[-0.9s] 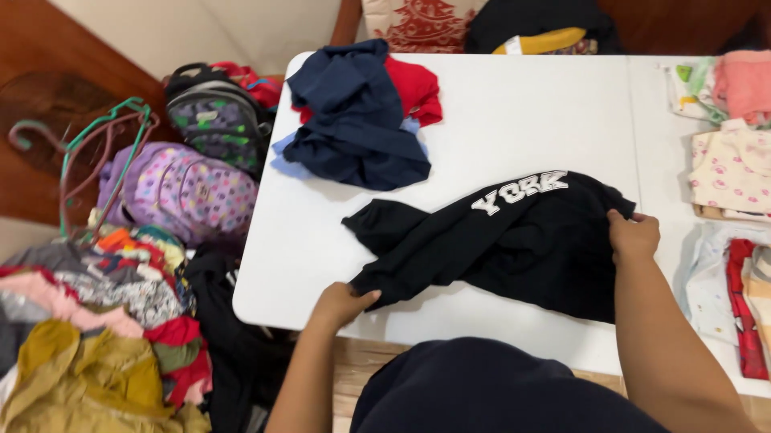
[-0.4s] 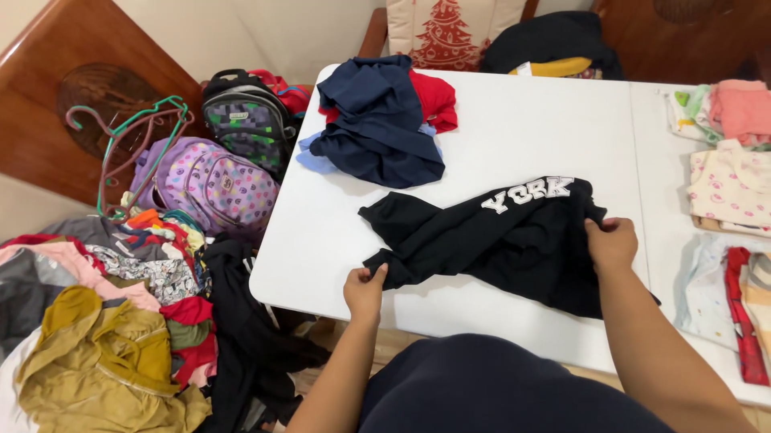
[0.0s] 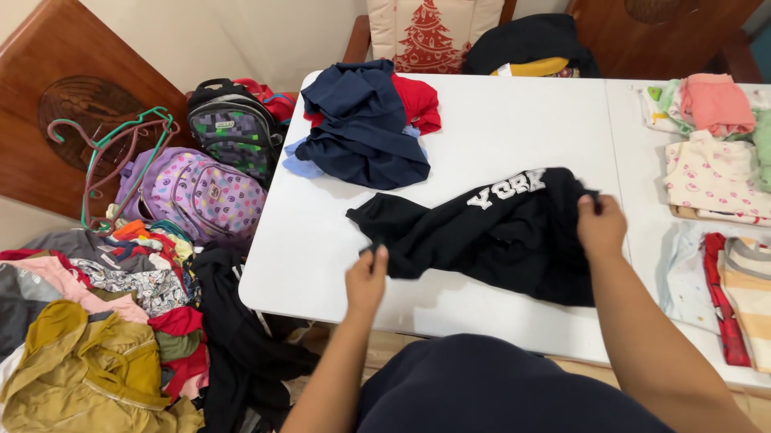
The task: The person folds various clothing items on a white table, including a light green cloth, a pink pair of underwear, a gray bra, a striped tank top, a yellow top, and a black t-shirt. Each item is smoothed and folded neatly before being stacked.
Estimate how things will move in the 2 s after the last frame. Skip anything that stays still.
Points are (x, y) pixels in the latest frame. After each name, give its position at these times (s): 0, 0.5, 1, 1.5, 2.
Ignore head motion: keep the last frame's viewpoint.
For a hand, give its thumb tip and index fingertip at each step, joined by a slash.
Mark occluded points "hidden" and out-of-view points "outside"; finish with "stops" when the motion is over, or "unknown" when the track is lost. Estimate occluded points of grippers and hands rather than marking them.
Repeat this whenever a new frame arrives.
black YORK sweatpants: (488, 235) (513, 214) (591, 251) (553, 233) (495, 210)
left hand: (384, 249)/(381, 268) (331, 206)/(327, 203) (322, 273)/(320, 249) (299, 249)/(296, 233) (327, 227)/(321, 213)
right hand: (577, 199)/(591, 200) (683, 177)/(687, 171) outside (690, 168)/(683, 160) (595, 160)/(613, 138)

